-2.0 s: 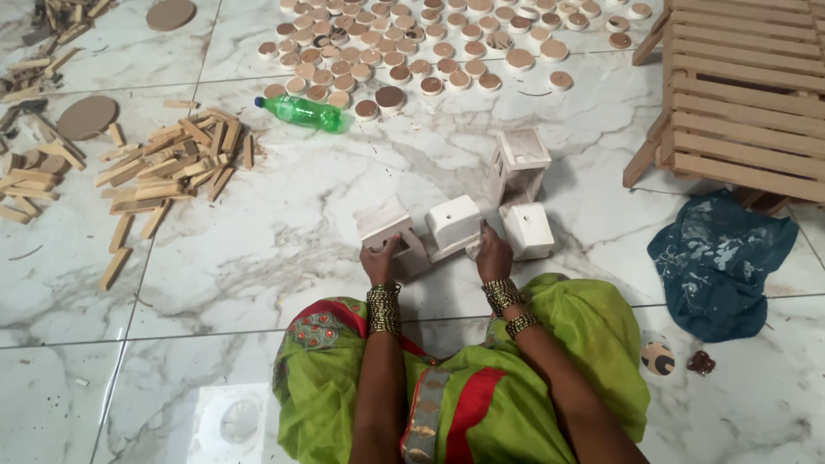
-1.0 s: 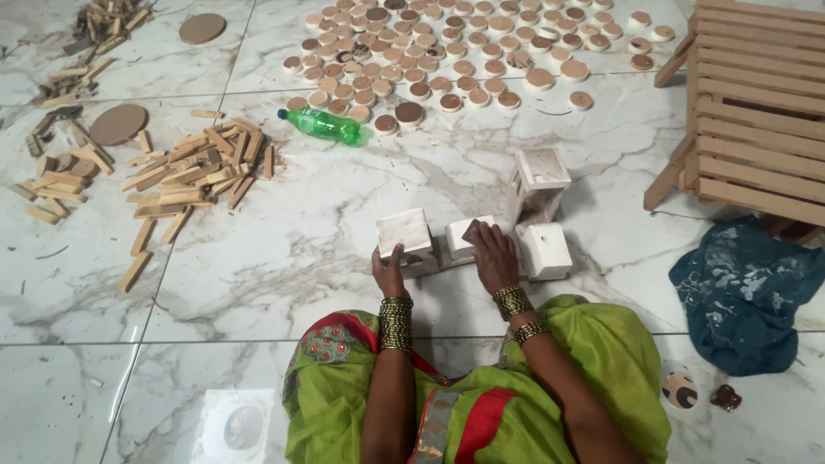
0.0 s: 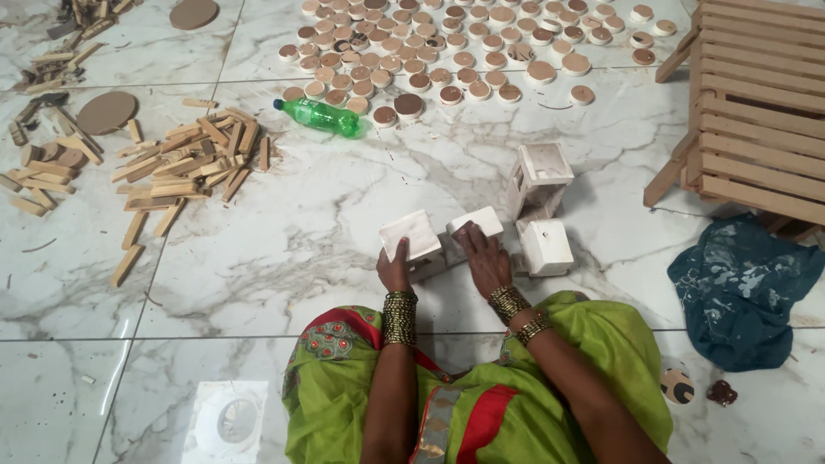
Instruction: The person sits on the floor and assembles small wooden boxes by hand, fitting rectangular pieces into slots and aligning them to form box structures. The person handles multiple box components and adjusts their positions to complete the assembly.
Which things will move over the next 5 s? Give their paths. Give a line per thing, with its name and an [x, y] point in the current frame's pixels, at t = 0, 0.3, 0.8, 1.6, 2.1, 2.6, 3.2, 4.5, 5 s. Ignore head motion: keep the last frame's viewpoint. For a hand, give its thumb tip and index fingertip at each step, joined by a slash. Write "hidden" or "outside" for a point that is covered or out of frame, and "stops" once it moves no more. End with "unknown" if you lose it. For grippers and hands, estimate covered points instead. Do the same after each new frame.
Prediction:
small piece of sandpaper: [463, 232] [481, 221] [472, 228] [466, 232] [463, 250] [455, 251] [452, 250] [451, 231] [448, 233]
left hand: [404, 229]/[399, 229] [400, 229]/[395, 227] [383, 233]/[382, 229] [422, 228]/[396, 205] [416, 239]/[407, 225] [413, 225]/[407, 220] [412, 225]/[408, 218] [419, 224]/[415, 216] [420, 223]/[416, 216]
right hand: [476, 240]/[462, 207] [485, 241]/[480, 203] [476, 249]/[470, 211] [468, 248]/[462, 213] [466, 264]/[460, 234] [458, 259]/[447, 228] [452, 250]/[446, 221] [459, 254]/[448, 223] [463, 256]/[450, 225]

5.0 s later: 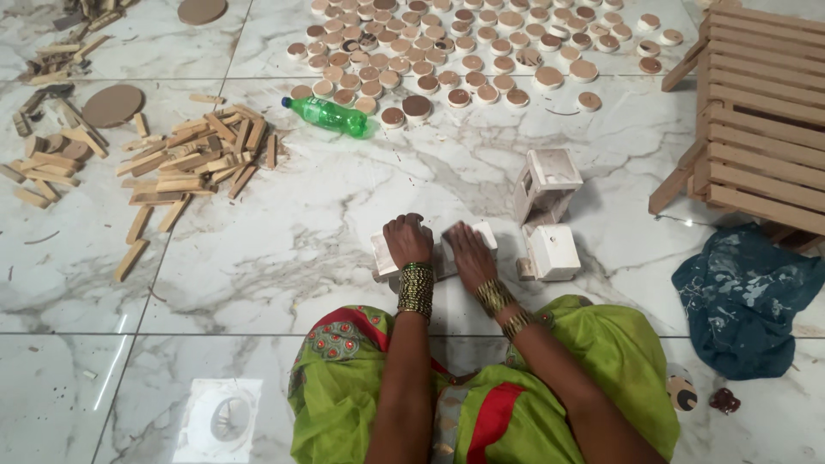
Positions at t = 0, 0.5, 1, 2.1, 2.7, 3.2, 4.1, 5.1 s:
small piece of sandpaper: [451, 233] [470, 231] [475, 237] [452, 253] [446, 250] [452, 250] [462, 250] [486, 233]
right hand: [466, 256]/[454, 225] [474, 249]/[472, 218] [481, 251]/[475, 218] [448, 264]/[444, 233] [429, 274]/[429, 235] [471, 270]/[457, 245] [465, 254]/[449, 221] [477, 250]/[496, 214]

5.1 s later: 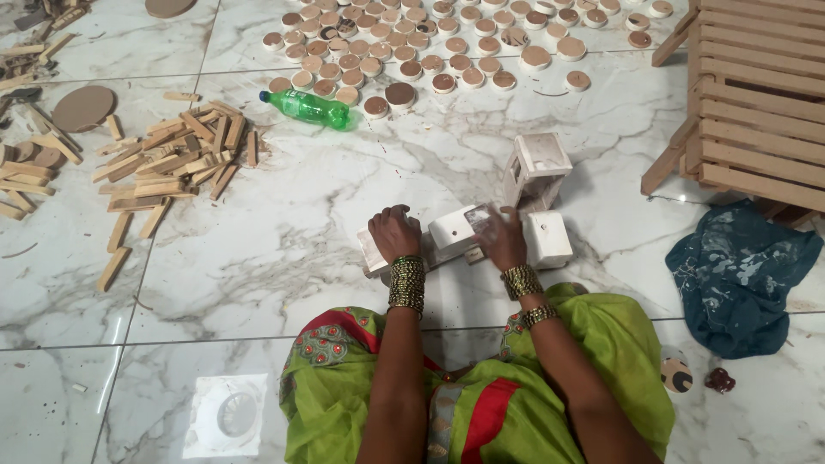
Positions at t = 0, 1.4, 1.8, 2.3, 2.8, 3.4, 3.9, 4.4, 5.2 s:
white wooden toy tractor body: [428, 242] [425, 240] [428, 243] [429, 244] [432, 244] [424, 242] [439, 248] [443, 253] [447, 260]
small piece of sandpaper: [478, 218] [461, 207] [465, 222] [466, 230] [458, 234] [465, 203] [488, 207] [449, 218] [452, 232]
left hand: [408, 215]/[406, 206] [409, 216]/[405, 207] [411, 216]/[408, 207] [414, 218]/[410, 210] [413, 216]/[412, 208] [423, 258]/[402, 195] [428, 245]/[383, 221] [429, 249]/[409, 234] [472, 332]/[452, 266]
right hand: [470, 236]/[487, 198] [469, 237]/[456, 207] [466, 236]/[450, 211] [467, 237]/[451, 209] [466, 238]/[444, 209] [480, 215]/[452, 189] [499, 205]/[489, 179] [453, 222]/[437, 209] [454, 250]/[446, 221]

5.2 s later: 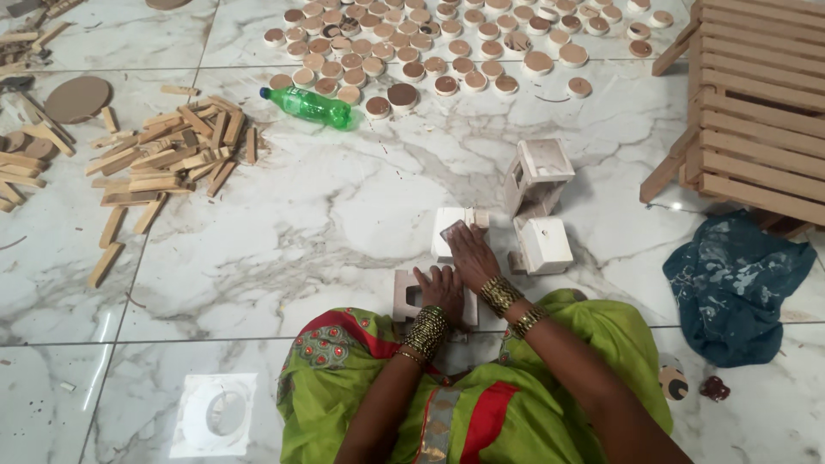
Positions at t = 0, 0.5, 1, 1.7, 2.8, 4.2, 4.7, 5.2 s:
white wooden toy tractor body: [445, 260] [443, 256] [438, 253] [412, 253] [433, 239] [436, 225] stops
small piece of sandpaper: [451, 232] [443, 215] [435, 210] [464, 257] [438, 278] [442, 262] [438, 252] [434, 240]
left hand: [468, 332]/[450, 266] [470, 327]/[454, 261] [468, 323]/[447, 259] [374, 221]/[350, 186] [402, 241]/[409, 252] [405, 236]/[385, 225] [390, 245]/[377, 234] [388, 245]/[377, 235]
right hand: [452, 250]/[446, 221] [449, 221]/[433, 201] [433, 217]/[418, 206] [470, 267]/[450, 249] [447, 302]/[425, 275] [436, 272]/[422, 240] [433, 264]/[419, 235] [435, 265]/[421, 235]

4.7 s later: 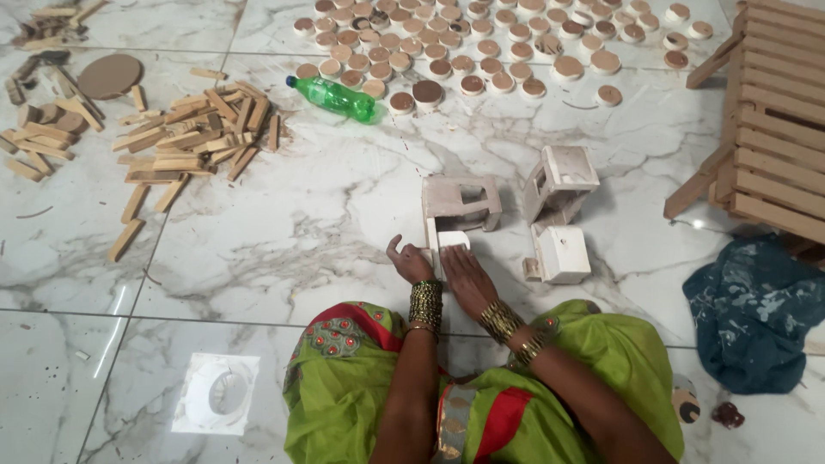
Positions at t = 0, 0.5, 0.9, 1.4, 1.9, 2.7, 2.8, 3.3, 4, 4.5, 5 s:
small piece of sandpaper: [452, 250] [450, 237] [450, 227] [451, 236] [463, 268] [461, 230] [457, 230] [459, 240] [468, 236] [454, 266] [456, 260]
left hand: [405, 239]/[393, 227] [403, 239]/[393, 228] [403, 238]/[393, 226] [405, 237]/[394, 226] [403, 229]/[393, 218] [413, 229]/[404, 215] stops
right hand: [447, 262]/[435, 231] [448, 262]/[437, 231] [447, 256]/[440, 228] [449, 256]/[433, 228] [479, 279]/[448, 255] [455, 228]/[463, 222] [452, 229]/[464, 215] [459, 235]/[462, 218] [465, 243]/[467, 226] [470, 260]/[451, 244] [479, 267]/[461, 244]

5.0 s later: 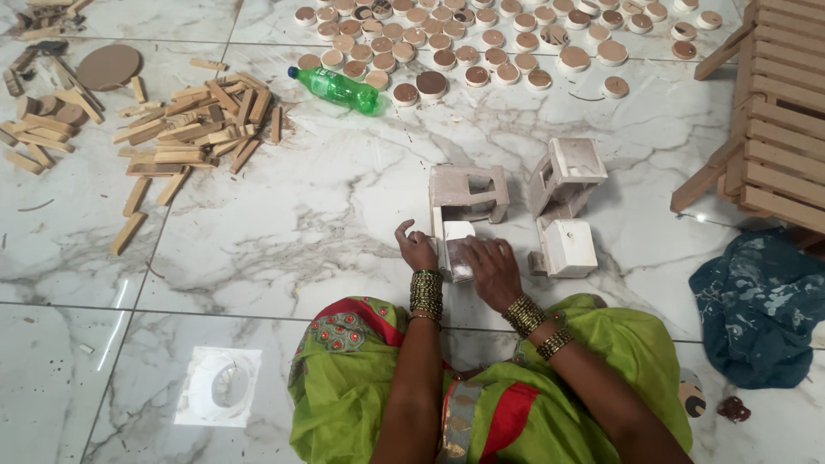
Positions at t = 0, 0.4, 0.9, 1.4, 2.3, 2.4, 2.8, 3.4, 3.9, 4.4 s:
small piece of sandpaper: [458, 254] [462, 247] [459, 247] [462, 250] [462, 258] [460, 257] [454, 256] [453, 255] [451, 215] [458, 243]
left hand: [416, 227]/[408, 212] [416, 225]/[408, 211] [417, 226]/[410, 212] [419, 226]/[408, 214] [452, 237]/[442, 221] [455, 244]/[441, 221] [447, 245]/[434, 221] [436, 228]/[415, 211] [438, 231]/[426, 230] [442, 233]/[429, 227]
right hand: [481, 261]/[463, 238] [464, 262]/[456, 240] [456, 255]/[448, 224] [454, 258]/[448, 227] [465, 282]/[456, 253] [460, 281]/[453, 255] [452, 278]/[446, 248] [455, 275]/[444, 245] [449, 242]/[443, 213] [458, 257]/[448, 226]

